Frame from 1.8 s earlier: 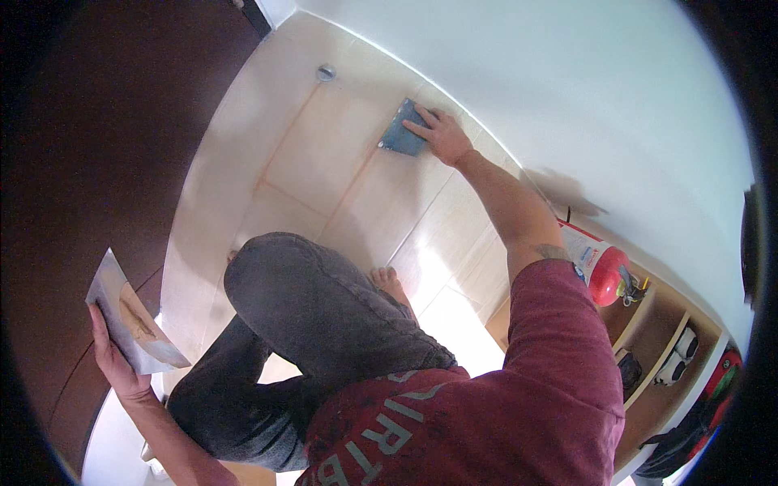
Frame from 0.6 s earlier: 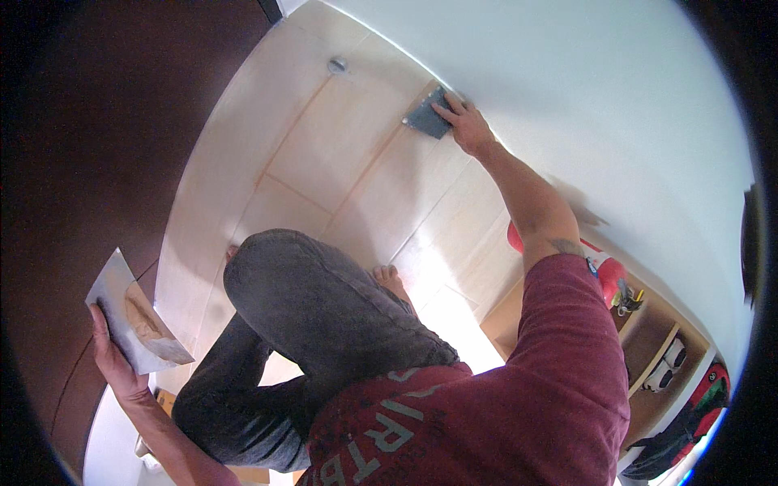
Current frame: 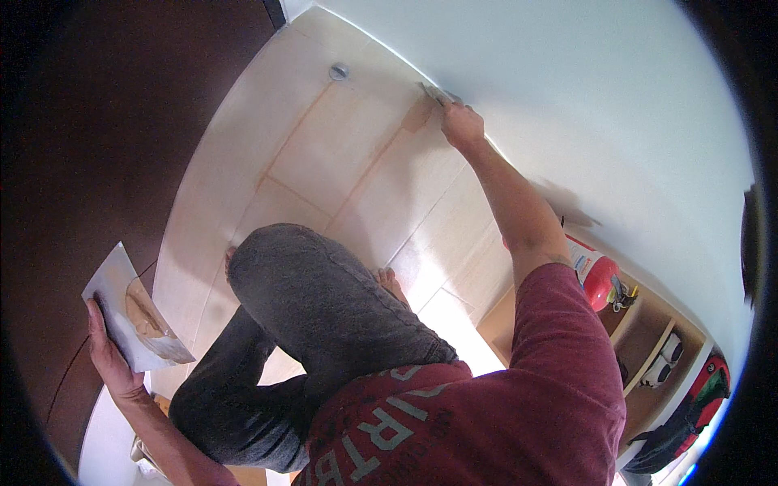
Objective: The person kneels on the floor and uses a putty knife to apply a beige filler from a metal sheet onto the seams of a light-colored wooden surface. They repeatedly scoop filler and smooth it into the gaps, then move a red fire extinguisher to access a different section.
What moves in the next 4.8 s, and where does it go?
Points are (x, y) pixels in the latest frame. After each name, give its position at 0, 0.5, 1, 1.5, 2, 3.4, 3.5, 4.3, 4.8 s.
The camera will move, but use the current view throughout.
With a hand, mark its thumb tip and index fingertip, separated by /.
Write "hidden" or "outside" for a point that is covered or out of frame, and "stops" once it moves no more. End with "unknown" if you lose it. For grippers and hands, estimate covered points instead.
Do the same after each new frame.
blue steel putty scraper: (436, 95) (422, 104) (413, 135) (412, 190) (410, 121) (364, 61) (357, 62) (369, 48) (364, 66)
metal sheet with beige filler: (135, 315) (136, 314) (225, 260) (331, 205) (150, 166) (411, 94) (407, 91) (387, 68) (401, 76)
left hand: (89, 310)/(105, 288) (89, 309)/(103, 288) (161, 245)/(198, 224) (276, 172)/(319, 160) (85, 158)/(123, 132) (379, 23)/(429, 70) (375, 17)/(420, 63) (359, 0)/(417, 44) (382, 10)/(427, 52)
right hand: (448, 113)/(442, 94) (435, 115)/(427, 105) (416, 157)/(410, 139) (444, 218)/(402, 198) (446, 151)/(417, 116) (360, 71)/(362, 55) (365, 74)/(364, 59) (375, 62)/(373, 46) (370, 71)/(364, 63)

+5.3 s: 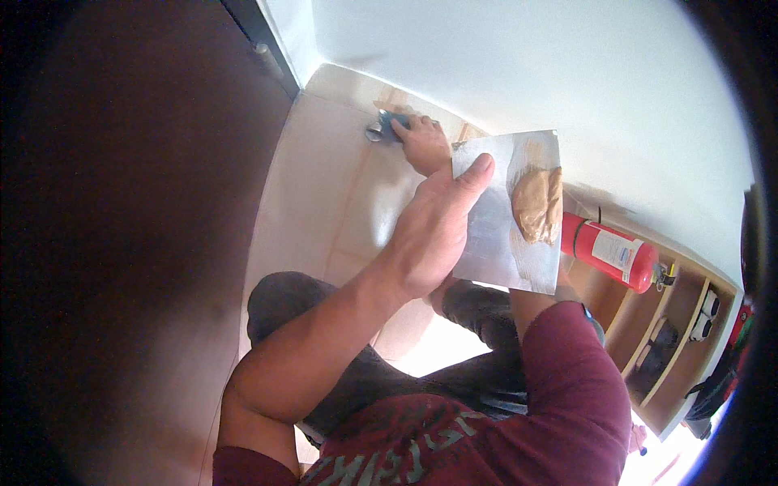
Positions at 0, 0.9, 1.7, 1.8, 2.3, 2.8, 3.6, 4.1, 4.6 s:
blue steel putty scraper: (394, 125) (402, 124) (407, 105) (408, 107) (397, 125) (428, 133) (333, 104) (330, 93) (330, 92)
metal sheet with beige filler: (508, 211) (514, 241) (514, 244) (515, 243) (510, 235) (526, 266) (483, 289) (483, 294) (489, 281)
left hand: (484, 151)/(504, 166) (500, 188)/(527, 187) (498, 182)/(526, 195) (497, 178)/(525, 189) (499, 179)/(522, 181) (518, 218)/(539, 217) (450, 247)/(492, 216) (452, 250)/(497, 224) (466, 240)/(499, 212)
right hand: (410, 137)/(395, 118) (416, 135)/(392, 120) (416, 115)/(407, 101) (416, 116)/(404, 103) (419, 131)/(398, 126) (427, 132)/(425, 124) (331, 114)/(330, 105) (337, 107)/(331, 97) (337, 103)/(331, 98)

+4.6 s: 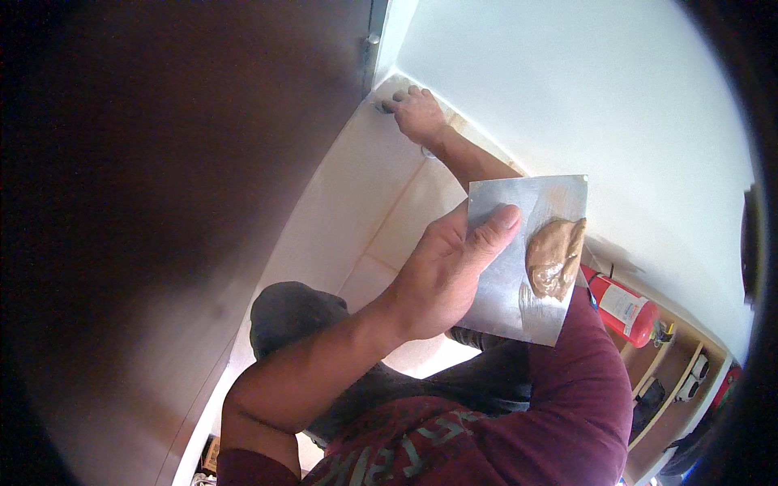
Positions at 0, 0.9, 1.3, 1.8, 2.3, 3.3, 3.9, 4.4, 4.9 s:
blue steel putty scraper: (393, 98) (380, 105) (401, 125) (569, 120) (533, 188) (405, 133) (387, 122) (370, 120) (377, 112)
metal sheet with beige filler: (525, 258) (519, 256) (493, 222) (505, 177) (469, 152) (401, 259) (405, 253) (405, 249) (402, 245)
left hand: (516, 214)/(538, 208) (507, 210)/(529, 204) (466, 165)/(495, 179) (462, 145)/(492, 149) (431, 114)/(460, 115) (394, 220)/(400, 231) (392, 213)/(405, 227) (389, 207)/(402, 223) (390, 202)/(407, 215)
right hand: (397, 110)/(392, 105) (395, 115)/(373, 107) (416, 134)/(399, 130) (582, 144)/(568, 106) (547, 213)/(525, 173) (430, 143)/(396, 128) (409, 128)/(383, 113) (393, 129)/(367, 112) (395, 118)/(373, 105)

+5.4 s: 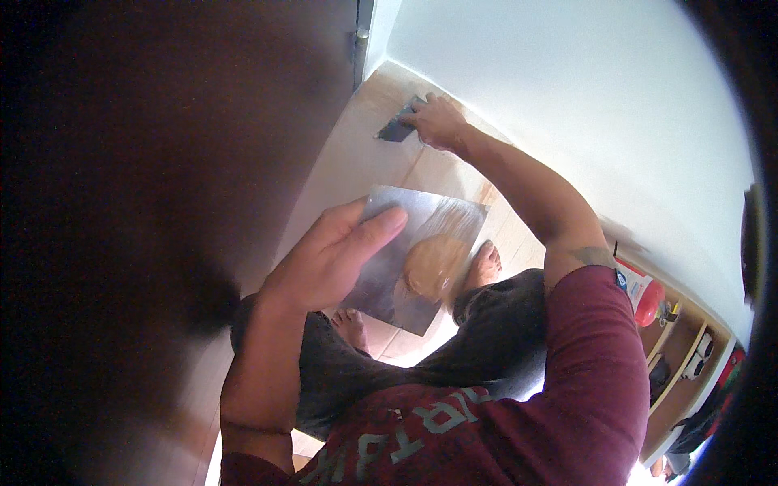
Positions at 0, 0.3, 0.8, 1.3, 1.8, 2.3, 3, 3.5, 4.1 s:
blue steel putty scraper: (402, 122) (402, 91) (375, 119) (388, 107) (392, 113) (376, 96) (441, 93) (421, 164) (418, 119)
metal sheet with beige filler: (415, 258) (429, 280) (416, 315) (413, 308) (418, 295) (420, 272) (413, 254) (367, 179) (333, 186)
left hand: (397, 215)/(417, 218) (415, 232)/(437, 239) (400, 262)/(422, 268) (394, 257)/(417, 260) (402, 245)/(426, 250) (401, 229)/(419, 232) (388, 206)/(406, 205) (328, 151)/(363, 141) (263, 158)/(317, 135)
right hand: (421, 125)/(402, 119) (428, 110)/(417, 96) (383, 134)/(390, 123) (395, 125)/(403, 117) (410, 124)/(398, 116) (398, 98)/(383, 94) (449, 109)/(435, 91) (465, 183)/(421, 153) (393, 144)/(399, 141)

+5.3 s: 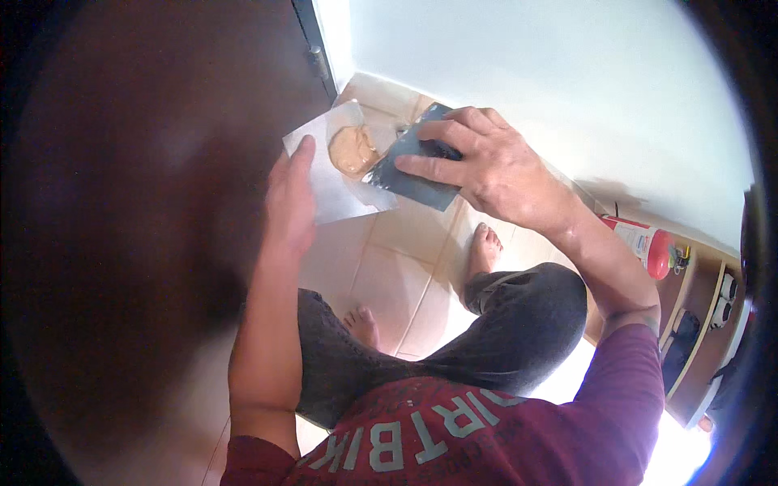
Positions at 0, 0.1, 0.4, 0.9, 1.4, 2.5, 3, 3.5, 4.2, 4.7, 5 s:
blue steel putty scraper: (422, 158) (419, 159) (440, 127) (410, 125) (424, 110) (424, 108) (418, 102) (422, 117) (418, 119) (412, 123) (437, 106)
metal sheet with beige filler: (337, 164) (340, 166) (318, 155) (333, 163) (335, 165) (341, 167) stops
left hand: (300, 139)/(313, 136) (310, 139)/(320, 136) (278, 134)/(293, 132) (297, 136)/(311, 138) (305, 141)/(314, 138) (313, 145)/(323, 143) (310, 142)/(321, 141) (311, 141)/(324, 138) (309, 138)/(320, 136) (314, 140)/(324, 137) (302, 141)/(312, 139)
right hand: (462, 172)/(412, 155) (454, 178)/(406, 165) (453, 139)/(436, 130) (420, 136)/(408, 118) (429, 111)/(428, 103) (426, 111)/(425, 104) (427, 108)/(418, 98) (429, 122)/(416, 117) (429, 122)/(414, 120) (427, 121)/(412, 119) (444, 109)/(437, 103)

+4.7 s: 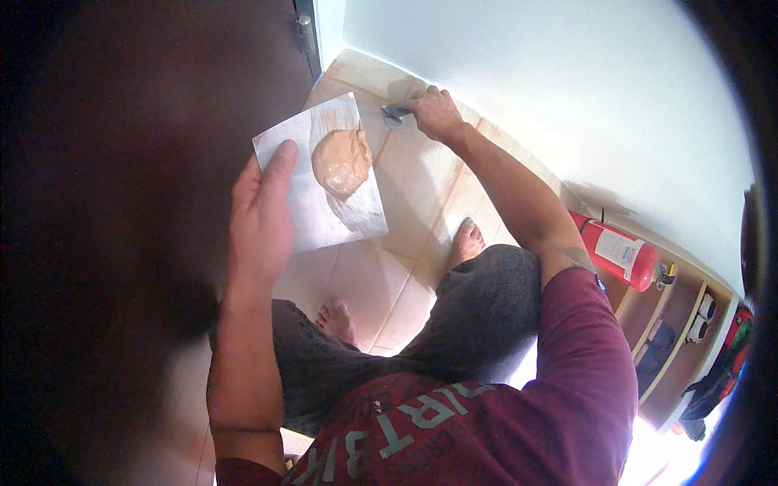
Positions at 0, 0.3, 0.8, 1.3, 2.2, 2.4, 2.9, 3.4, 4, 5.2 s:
blue steel putty scraper: (400, 111) (431, 96) (421, 97) (358, 57) (378, 69) (374, 63) (431, 67) (369, 63) (378, 67) (579, 119)
metal sheet with beige filler: (322, 174) (321, 173) (324, 167) (340, 165) (341, 172) (345, 163) (413, 135) (365, 127) (357, 149) (545, 171)
left hand: (290, 146)/(302, 136) (276, 144)/(288, 136) (262, 127)/(312, 112) (279, 142)/(306, 125) (283, 145)/(310, 129) (291, 142)/(322, 129) (377, 127)/(406, 116) (333, 121)/(348, 111) (317, 132)/(338, 121) (524, 150)/(539, 156)
right hand: (417, 110)/(401, 106) (439, 101)/(430, 93) (430, 94)/(415, 84) (433, 58)/(397, 56) (418, 124)/(397, 115) (452, 122)/(438, 101) (448, 171)/(450, 99) (414, 147)/(403, 132) (403, 123)/(385, 110) (600, 207)/(587, 174)

